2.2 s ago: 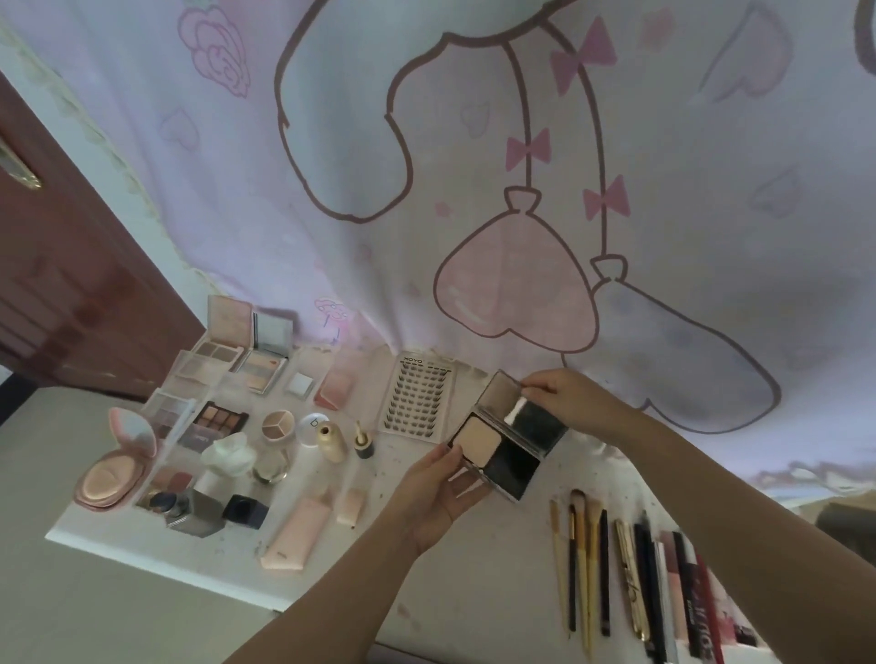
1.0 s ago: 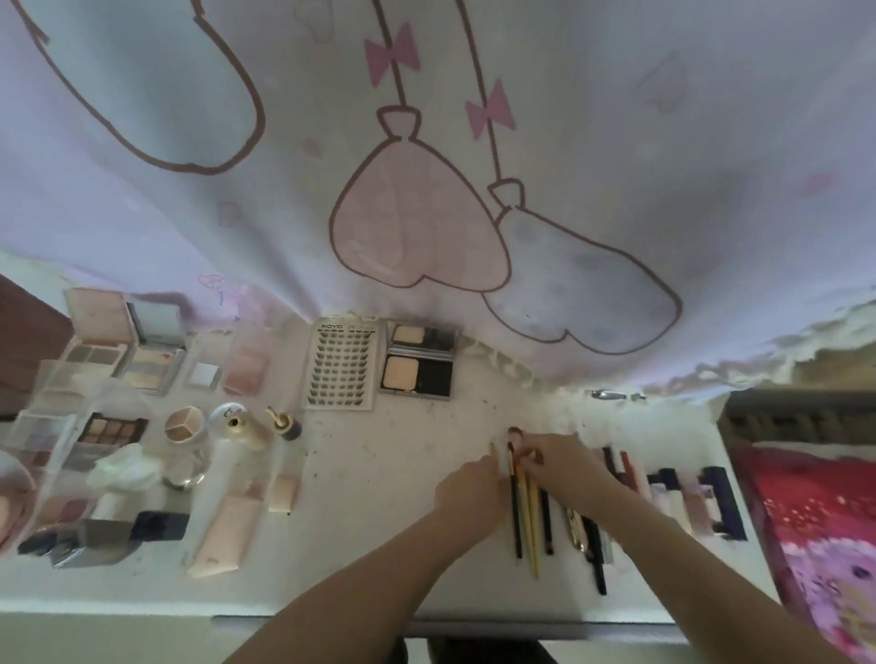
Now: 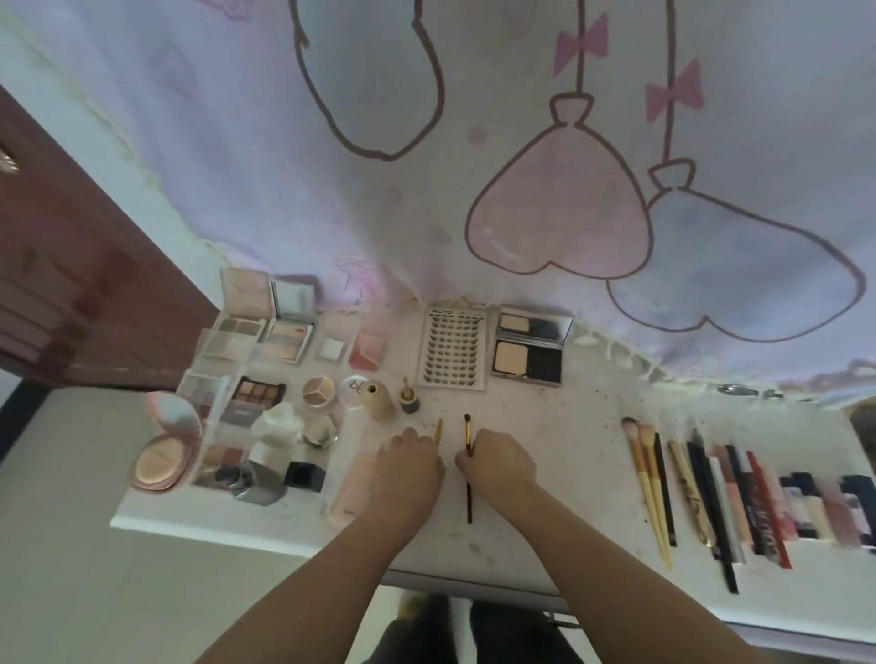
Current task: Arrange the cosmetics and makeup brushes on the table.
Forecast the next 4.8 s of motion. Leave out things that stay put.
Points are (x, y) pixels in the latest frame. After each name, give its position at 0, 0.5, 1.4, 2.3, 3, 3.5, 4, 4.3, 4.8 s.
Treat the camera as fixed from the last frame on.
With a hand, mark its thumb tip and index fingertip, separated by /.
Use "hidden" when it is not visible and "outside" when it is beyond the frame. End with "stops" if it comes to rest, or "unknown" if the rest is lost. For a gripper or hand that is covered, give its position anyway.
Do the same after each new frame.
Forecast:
thin wooden makeup brush: (438, 435) (442, 463) stops
black brush with gold ferrule: (468, 468) (469, 422) (455, 463) stops
fluffy brush with copper ferrule: (645, 482) (615, 460) (570, 428) (480, 422) (480, 457) stops
fluffy yellow-handled brush: (658, 493) (658, 493) (624, 431) (489, 541) (515, 459) stops
slim black eyeliner: (665, 490) (665, 490) (665, 490) hidden (698, 475) (618, 468) (548, 564) (513, 518) (536, 458)
black eyeliner cap: hidden hidden hidden hidden hidden hidden (601, 410) (549, 451) (539, 462)
left hand: (433, 450)/(425, 449) (528, 433)/(515, 423) (561, 442)/(541, 427) (537, 438)/(521, 428) (647, 468)/(626, 462) (581, 458)/(568, 478) (532, 490)/(535, 529) (505, 471)/(510, 493) (516, 454)/(507, 448)
right hand: (464, 447)/(476, 454) (581, 419)/(586, 427) (589, 438)/(599, 446) (602, 432)/(607, 444) (638, 425)/(649, 437) (583, 425)/(579, 440) (602, 392)/(598, 403) (559, 441)/(550, 447) (537, 460)/(548, 465)

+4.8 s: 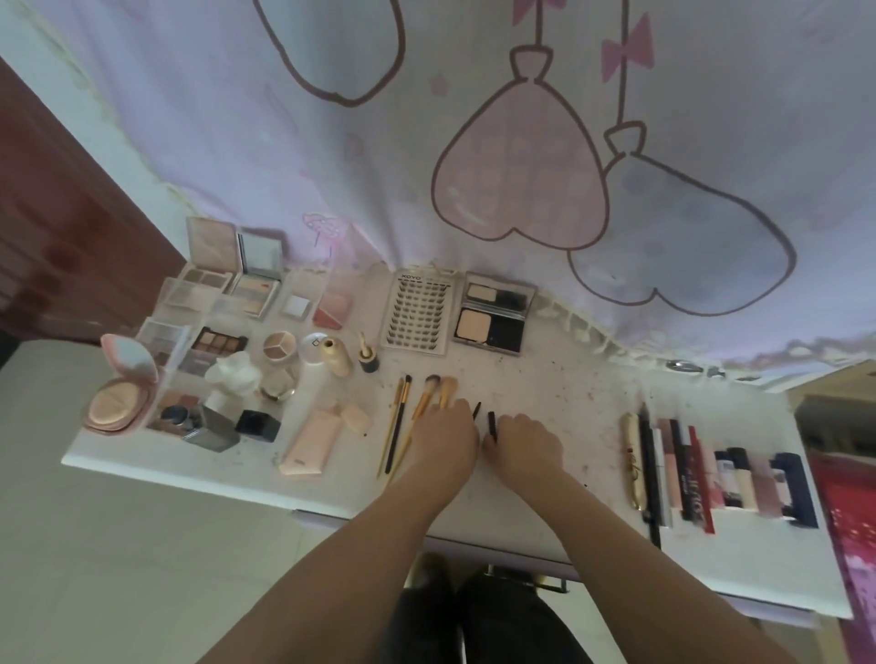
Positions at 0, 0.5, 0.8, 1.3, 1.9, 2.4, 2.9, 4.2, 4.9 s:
slim black eyeliner: (476, 412) (480, 423) (482, 429) stops
gold mascara tube: (634, 461) (634, 461) (634, 461) (648, 422) (609, 413) (575, 422) (572, 422) (513, 412) (516, 416)
left hand: (469, 416)/(462, 411) (466, 412)/(457, 403) (612, 439)/(592, 441) (624, 430)/(601, 433) (569, 412)/(566, 417) (546, 412)/(544, 412) (545, 410)/(545, 408) (508, 413)/(483, 413) (550, 404)/(530, 398)
right hand: (489, 424)/(501, 431) (514, 408)/(521, 429) (640, 407)/(644, 417) (605, 393)/(632, 416) (580, 368)/(594, 413) (572, 396)/(574, 409) (566, 384)/(569, 414) (531, 435)/(537, 443) (586, 409)/(589, 420)

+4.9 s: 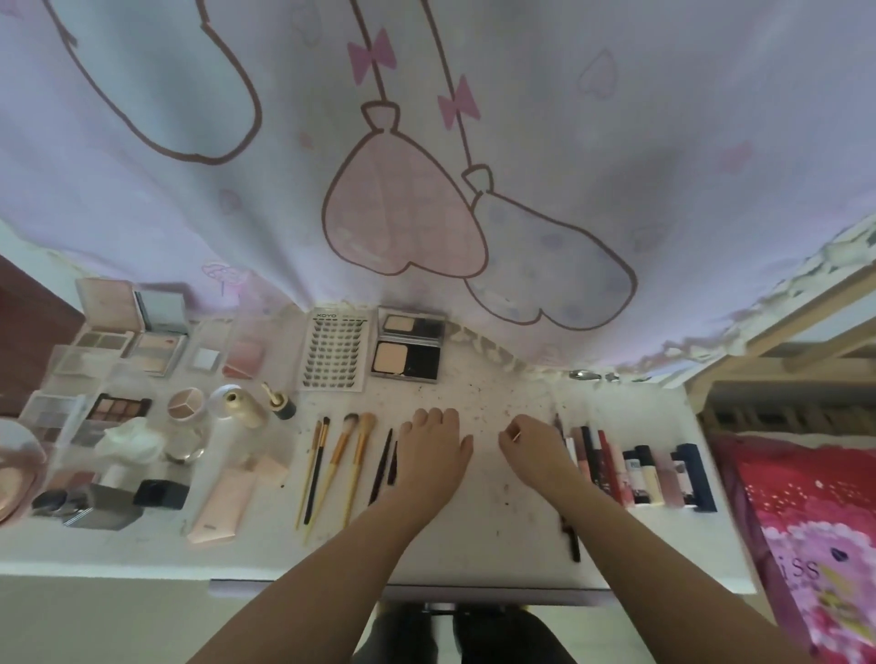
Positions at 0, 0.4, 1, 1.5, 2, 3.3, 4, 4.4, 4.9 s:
slim black brow pen: (564, 523) (571, 452) (540, 441) (474, 466) (447, 459) (463, 445) stops
black brow pen cap: hidden hidden hidden hidden (476, 446) (454, 460) stops
long black eyebrow pencil: (572, 541) (572, 541) (572, 541) (572, 541) (572, 541) (569, 476) (500, 468) (472, 482) (467, 476)
left hand: (467, 428)/(450, 423) (563, 456)/(540, 454) (522, 444)/(507, 451) (480, 446)/(469, 473) (457, 449)/(445, 457) (566, 453)/(543, 452) (511, 435)/(506, 459) (478, 453)/(473, 474) (465, 444)/(457, 454)
right hand: (502, 428)/(508, 438) (559, 426)/(559, 437) (518, 416)/(522, 434) (501, 398)/(499, 411) (489, 447)/(487, 444) (548, 403)/(558, 412) (521, 396)/(520, 407) (530, 418)/(533, 422) (489, 452)/(496, 461)

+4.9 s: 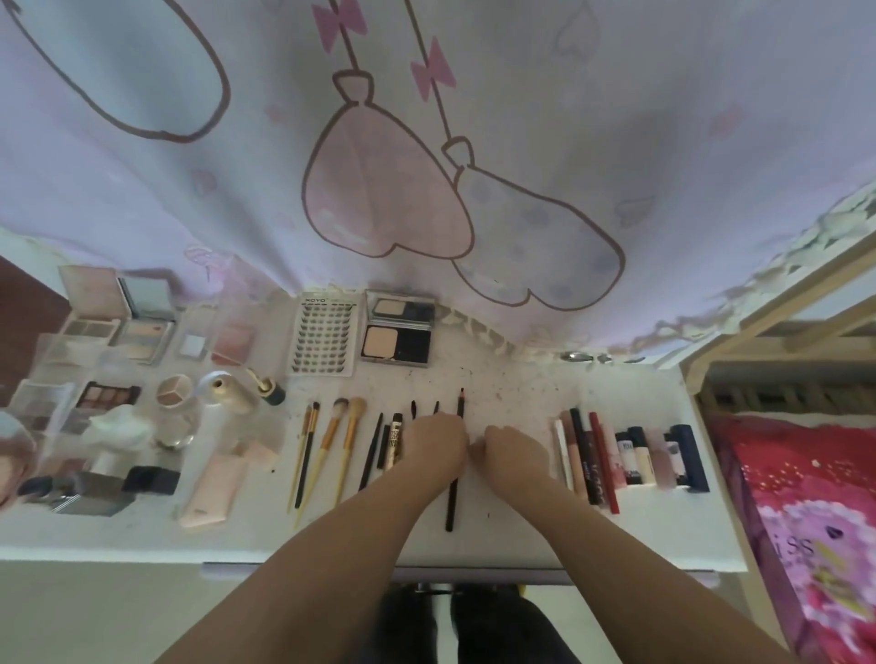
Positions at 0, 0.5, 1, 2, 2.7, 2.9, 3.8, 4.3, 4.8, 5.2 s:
long black eyebrow pencil: (456, 460) (446, 492) stops
slim silver mascara tube: (563, 456) (563, 456) (558, 429) (486, 413) (485, 440) (486, 447) (471, 447) (469, 457) stops
silver-handled mascara wand: hidden hidden hidden hidden (551, 438) (561, 439) (493, 444) (501, 462) stops
pink lip gloss tube: (575, 457) (575, 457) (575, 457) (575, 457) (575, 457) (575, 457) (575, 457) (575, 457) (564, 421) (531, 407)
left hand: (454, 428)/(447, 438) (547, 438)/(532, 442) (555, 427)/(536, 428) (486, 402)/(479, 404) (482, 433)/(480, 448) (479, 442)/(477, 453) (475, 425)/(452, 425) (556, 420)/(537, 415) (558, 419)/(538, 421) (518, 405)/(520, 422)
right hand: (478, 435)/(486, 444) (554, 401)/(562, 405) (532, 400)/(552, 415) (508, 402)/(504, 404) (538, 420)/(536, 430) (554, 424)/(551, 429) (476, 444)/(489, 465) (576, 399)/(575, 408) (540, 393)/(562, 415) (525, 377)/(530, 401)

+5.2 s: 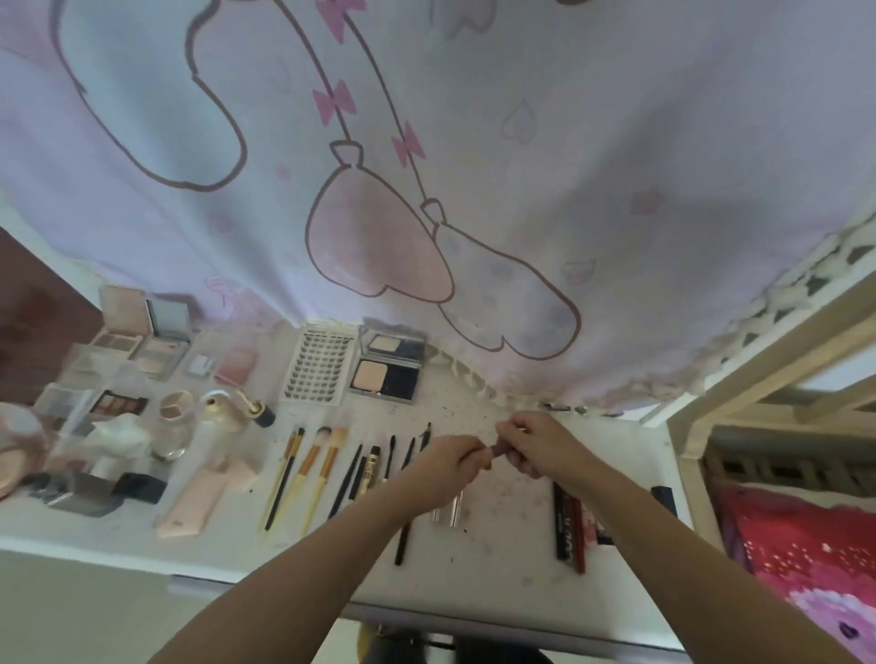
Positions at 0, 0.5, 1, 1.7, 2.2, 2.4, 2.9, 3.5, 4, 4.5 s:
pink lip gloss tube: (493, 450) (465, 449) (469, 440) (480, 442) (477, 445) (463, 454) (485, 461) (467, 468) (458, 497) (458, 497)
pink lip gloss wand: hidden hidden hidden hidden hidden (516, 445) (541, 469) (476, 476) (470, 495) (470, 495)
black liner pen with white lettering: (560, 520) (560, 520) (560, 520) (560, 520) (560, 520) (560, 520) (560, 520) (560, 520) (550, 500) (531, 454)
left hand: (486, 448)/(488, 466) (465, 444)/(462, 457) (470, 436)/(468, 452) (478, 441)/(478, 453) (477, 443)/(476, 458) (460, 453)/(458, 470) (492, 454)/(477, 473) (471, 456)/(450, 449) (552, 483)/(534, 471) (528, 462)/(523, 479)
right hand: (497, 422)/(499, 446) (472, 421)/(486, 462) (484, 410)/(486, 456) (505, 436)/(497, 447) (510, 424)/(502, 448) (533, 443)/(530, 447) (535, 484)/(535, 495) (473, 488)/(483, 504) (560, 454)/(558, 465) (531, 425)/(536, 449)

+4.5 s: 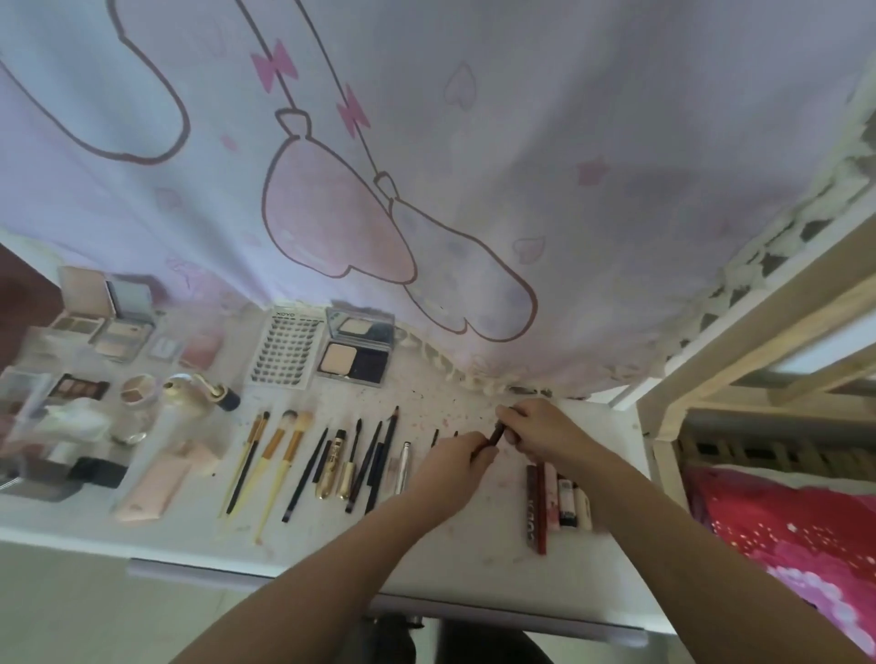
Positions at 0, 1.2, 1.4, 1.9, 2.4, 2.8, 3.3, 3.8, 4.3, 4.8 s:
black liner pen with white lettering: (494, 437) (464, 444) (462, 451) (456, 470) (449, 493) stops
dark red lip gloss tube: (531, 504) (531, 504) (531, 504) (516, 470) (463, 446) (456, 456) (459, 451) (462, 433) (466, 436) (448, 442)
left hand: (492, 445)/(487, 462) (467, 453)/(456, 441) (495, 452)/(485, 446) (519, 452)/(500, 450) (466, 443)/(464, 457) (464, 453)/(462, 456) (468, 445)/(464, 450) (472, 431)/(469, 430) (471, 433)/(470, 430) (452, 443)/(454, 452)
right hand: (495, 408)/(499, 433) (484, 457)/(492, 471) (534, 424)/(537, 440) (504, 417)/(527, 437) (481, 422)/(483, 436) (477, 433)/(477, 461) (480, 442)/(481, 446) (491, 429)/(490, 431) (502, 427)/(498, 433) (526, 439)/(519, 438)

